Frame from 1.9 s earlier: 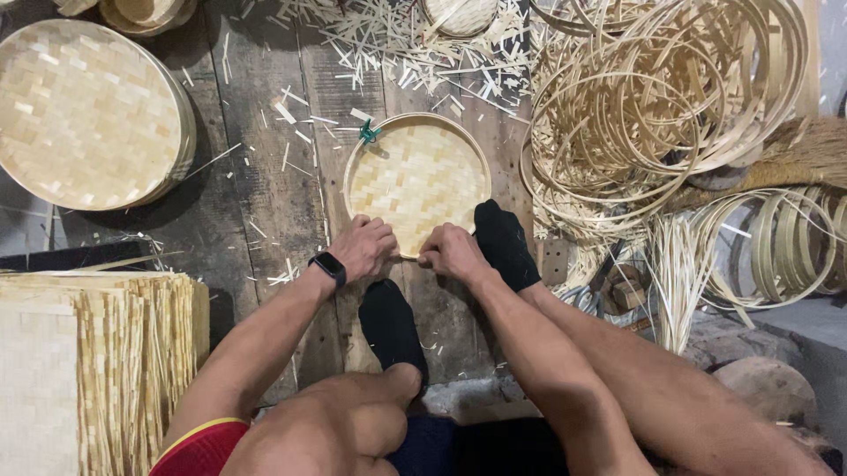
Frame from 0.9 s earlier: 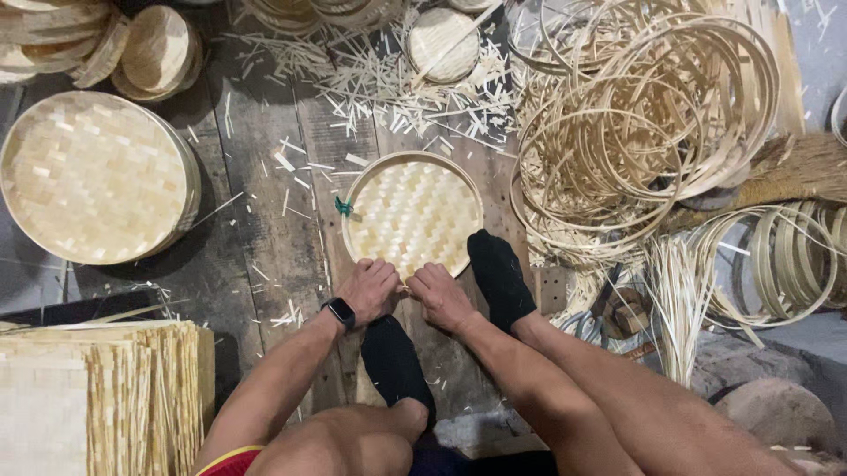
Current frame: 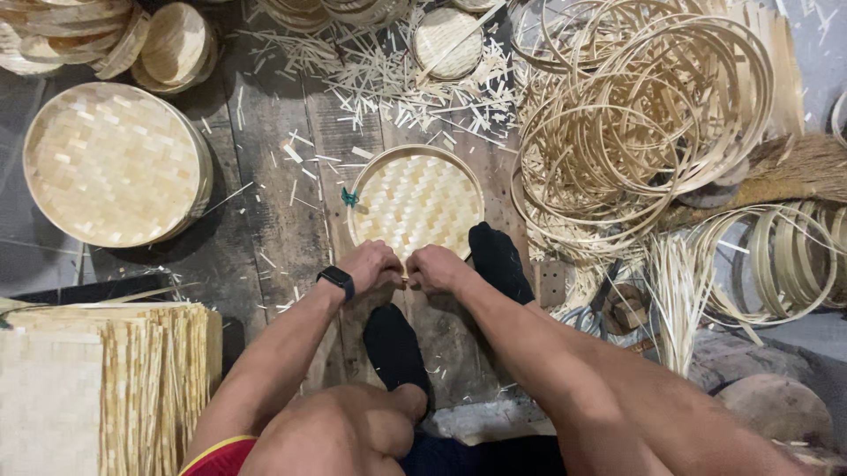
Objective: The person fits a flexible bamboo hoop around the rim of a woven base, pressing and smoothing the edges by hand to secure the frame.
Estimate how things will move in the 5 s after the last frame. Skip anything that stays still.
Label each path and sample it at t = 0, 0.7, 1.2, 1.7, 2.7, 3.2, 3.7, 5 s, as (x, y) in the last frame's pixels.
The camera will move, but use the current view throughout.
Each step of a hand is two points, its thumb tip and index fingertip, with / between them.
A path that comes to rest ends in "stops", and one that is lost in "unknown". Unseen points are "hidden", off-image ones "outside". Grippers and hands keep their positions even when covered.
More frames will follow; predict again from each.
left hand: (396, 276)/(396, 272) (384, 269)/(383, 264) (379, 266)/(383, 261) (394, 274)/(393, 266) (398, 276)/(390, 267) (391, 275)/(392, 268) (393, 271)/(398, 266) (403, 276)/(404, 271)
right hand: (416, 284)/(414, 276) (407, 276)/(400, 272) (410, 279)/(408, 275) (413, 276)/(414, 273) (423, 281)/(432, 269) (418, 279)/(415, 271) (418, 278)/(419, 272) (422, 277)/(423, 269)

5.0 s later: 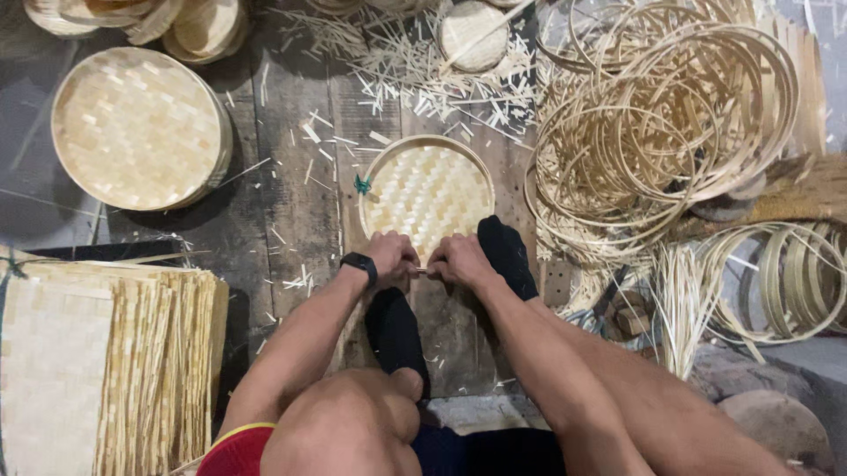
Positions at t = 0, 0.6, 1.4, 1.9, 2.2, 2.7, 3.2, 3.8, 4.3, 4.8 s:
round woven bamboo tray: (426, 202) (427, 202) (432, 207) (432, 207) (439, 211) (436, 215) (140, 216) hidden hidden hidden
round woven bamboo tray: (136, 128) (136, 128) (136, 128) (136, 128) (136, 128) (136, 128) (136, 128) (136, 128) (153, 142) (245, 151)
small green clip: (361, 185) (361, 185) (361, 185) (407, 172) hidden hidden hidden (527, 269) hidden hidden
left hand: (412, 270)/(413, 265) (389, 240)/(373, 238) (386, 243)/(369, 233) (381, 233)/(362, 224) (380, 209)/(372, 209) (377, 212)/(367, 212) (69, 320)/(52, 311) (117, 256)/(107, 246) (121, 182)/(88, 196) (202, 218)/(191, 209)
right hand: (431, 272)/(432, 263) (430, 277)/(436, 259) (391, 220)/(404, 188) (411, 158)/(413, 166) (462, 244)/(474, 252) (472, 260)/(487, 268) (505, 216)/(510, 238) (521, 231)/(526, 236) (647, 233)/(643, 239) (710, 213)/(730, 227)

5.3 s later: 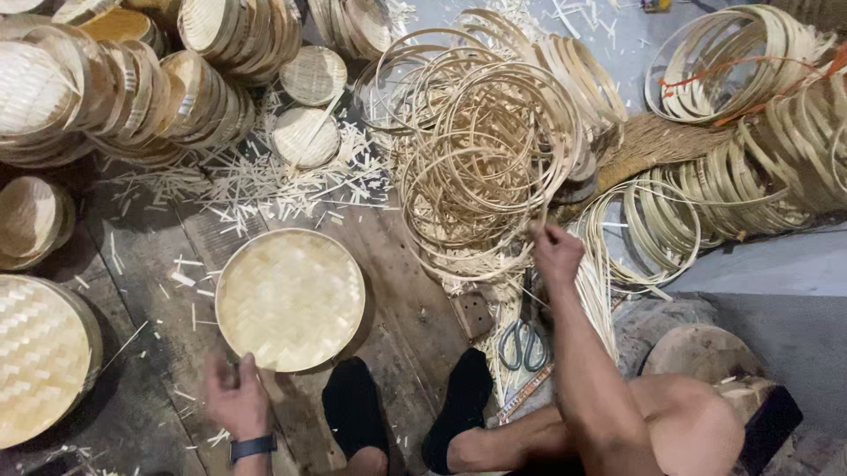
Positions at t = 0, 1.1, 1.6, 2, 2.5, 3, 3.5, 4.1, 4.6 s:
round woven bamboo tray: (290, 300) (298, 320) (298, 324) (302, 316) (297, 317) (293, 318) (288, 314) (292, 307) (289, 298)
small green clip: hidden hidden hidden (264, 251) (220, 261) (151, 302) stops
thin bamboo hoop: (476, 192) (291, 326) (290, 328) (294, 318) (287, 319) (282, 320) (277, 318) (281, 308) (278, 300)
left hand: (243, 354)/(218, 346) (244, 285)/(234, 270) (244, 284)/(237, 274) (238, 279)/(238, 273) (243, 281)/(242, 277) (240, 275)/(229, 265) (277, 400)/(262, 386) (288, 380)/(270, 380) (292, 382)/(276, 373)
right hand: (531, 225)/(533, 224) (282, 258)/(285, 252) (278, 263)/(283, 255) (302, 234)/(303, 238) (271, 264)/(264, 254) (279, 290)/(277, 263) (324, 368)/(329, 356) (336, 351)/(331, 346) (329, 358)/(322, 354)

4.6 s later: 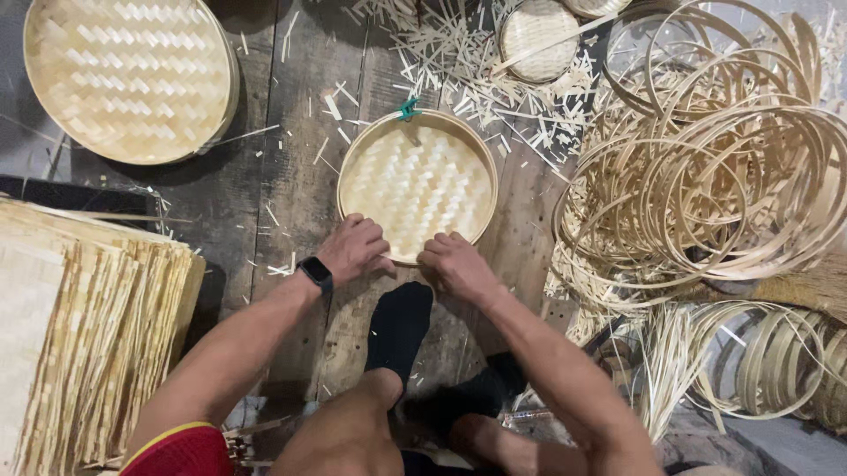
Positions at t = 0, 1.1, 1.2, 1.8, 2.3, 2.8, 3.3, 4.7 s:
round woven bamboo tray: (418, 186) (422, 183) (421, 185) (434, 200) (434, 202) (429, 200) (435, 191) (446, 172)
thin bamboo hoop: (418, 186) (422, 183) (421, 185) (434, 200) (434, 202) (429, 200) (435, 191) (446, 172)
left hand: (388, 269)/(378, 251) (388, 252)/(380, 248) (387, 253)/(379, 247) (410, 278)/(394, 261) (411, 274)/(394, 257) (413, 271)/(395, 256) (418, 262)/(401, 257) (419, 240)/(414, 231)
right hand: (429, 269)/(425, 261) (431, 260)/(438, 246) (428, 265)/(432, 251) (417, 144)/(444, 122) (390, 146)/(418, 134) (463, 136)/(481, 144) (437, 268)/(440, 262) (432, 250)/(438, 243)

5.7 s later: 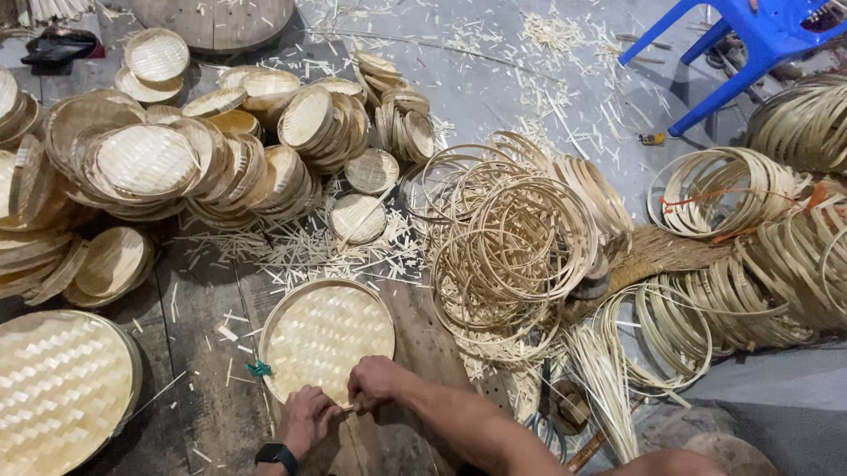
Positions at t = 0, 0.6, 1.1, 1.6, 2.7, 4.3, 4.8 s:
round woven bamboo tray: (46, 397) (46, 397) (46, 397) (46, 397) (46, 397) (41, 381) (92, 388)
small green clip: (259, 369) (259, 369) (259, 369) (259, 369) hidden hidden (535, 297)
left hand: (337, 409)/(335, 408) (325, 406)/(325, 399) (327, 401)/(326, 398) (321, 399)/(315, 395) (280, 396)/(277, 405) (8, 468)/outside unknown
right hand: (363, 408)/(357, 398) (349, 401)/(349, 395) (351, 400)/(349, 394) (347, 403)/(352, 384) (388, 358)/(400, 358) (438, 334)/(441, 338) (518, 280)/(523, 283)

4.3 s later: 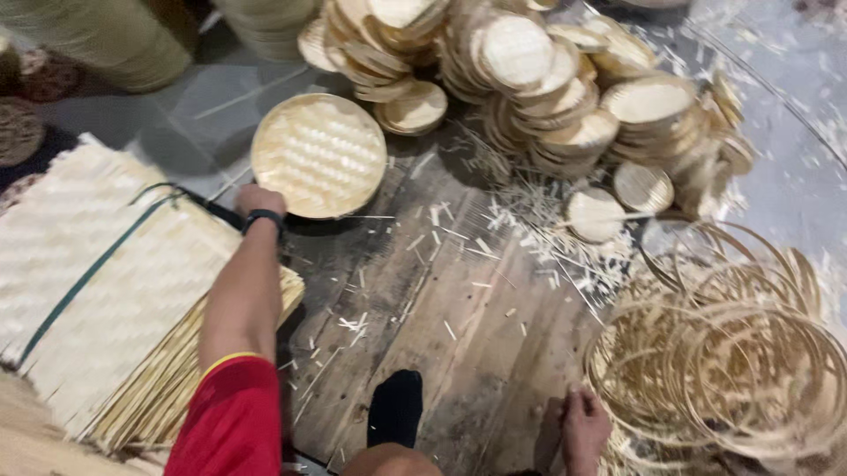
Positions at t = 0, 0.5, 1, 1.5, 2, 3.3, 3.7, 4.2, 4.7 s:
round woven bamboo tray: (319, 155) (338, 185) (358, 217) (460, 333) (460, 333) (453, 342) (456, 338) (452, 333) (456, 323)
small green clip: hidden (724, 465) hidden hidden hidden (535, 295) (513, 273) (498, 261) (498, 261)
thin bamboo hoop: hidden hidden (665, 412) (553, 370) (474, 320) (458, 338) (461, 333) (456, 328) (462, 323)
right hand: (571, 384)/(567, 388) (711, 431)/(710, 437) (747, 438)/(747, 441) (607, 329)/(606, 325) (540, 317)/(549, 311) (521, 302)/(524, 290) (500, 284)/(505, 268) (486, 308)/(498, 289) (459, 390)/(464, 382)

